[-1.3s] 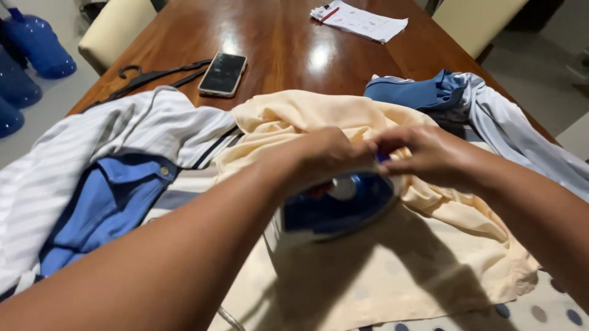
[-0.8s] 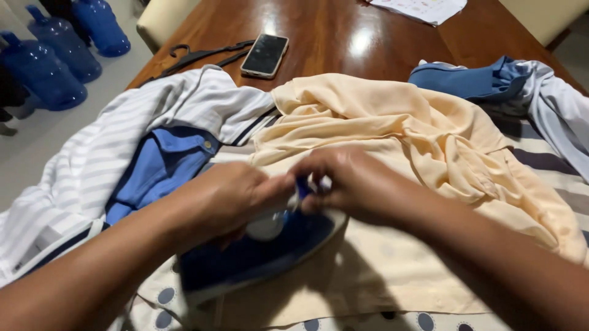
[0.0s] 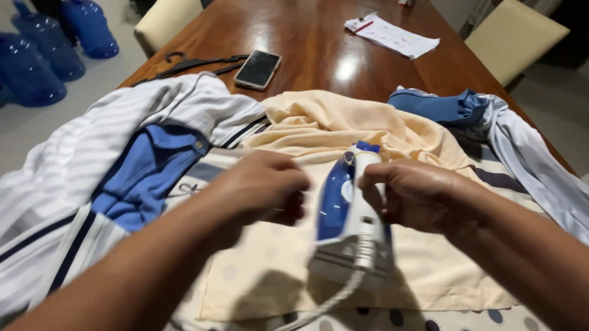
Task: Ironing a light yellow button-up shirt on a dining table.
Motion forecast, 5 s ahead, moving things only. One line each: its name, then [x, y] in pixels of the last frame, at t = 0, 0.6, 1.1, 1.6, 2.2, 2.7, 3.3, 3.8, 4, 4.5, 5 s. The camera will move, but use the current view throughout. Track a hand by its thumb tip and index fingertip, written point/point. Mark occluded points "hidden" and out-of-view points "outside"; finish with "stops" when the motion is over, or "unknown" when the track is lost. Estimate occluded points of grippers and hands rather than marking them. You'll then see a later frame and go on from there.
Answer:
blue and white steam iron: [354, 216] [331, 192] [407, 225] [362, 188] [412, 222] [370, 205] [372, 223] [378, 220] [412, 242] [336, 220] [390, 190]
left hand: [305, 179]/[308, 192] [353, 162]/[359, 129] [417, 201]/[429, 174] [357, 176]/[370, 152] [373, 221]/[399, 161] [342, 190]/[371, 137] [342, 202]/[359, 163] [346, 200]/[361, 165] [383, 226]/[399, 187] [311, 204]/[331, 176] [364, 170]/[376, 145]
right hand: [361, 182]/[363, 185] [337, 174]/[331, 148] [418, 212]/[402, 182] [376, 192]/[368, 166] [426, 218]/[406, 185] [361, 202]/[349, 148] [363, 220]/[347, 158] [366, 221]/[357, 168] [401, 250]/[388, 183] [328, 226]/[329, 172] [385, 182]/[383, 146]

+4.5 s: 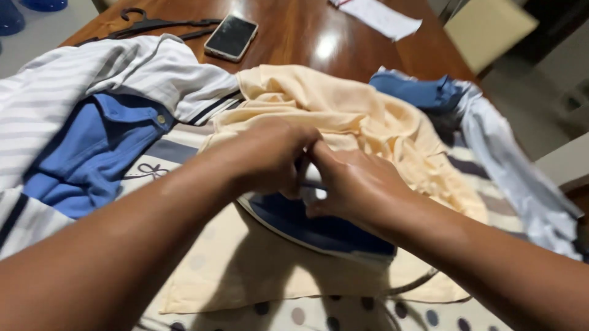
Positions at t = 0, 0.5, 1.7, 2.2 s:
blue and white steam iron: [318, 211] [372, 180] [360, 193] [377, 199]
left hand: [292, 194]/[313, 165] [347, 158]/[360, 133] [331, 172]/[350, 136] [359, 195]/[353, 157]
right hand: [309, 218]/[312, 160] [368, 171]/[367, 134] [352, 193]/[355, 137] [361, 207]/[344, 174]

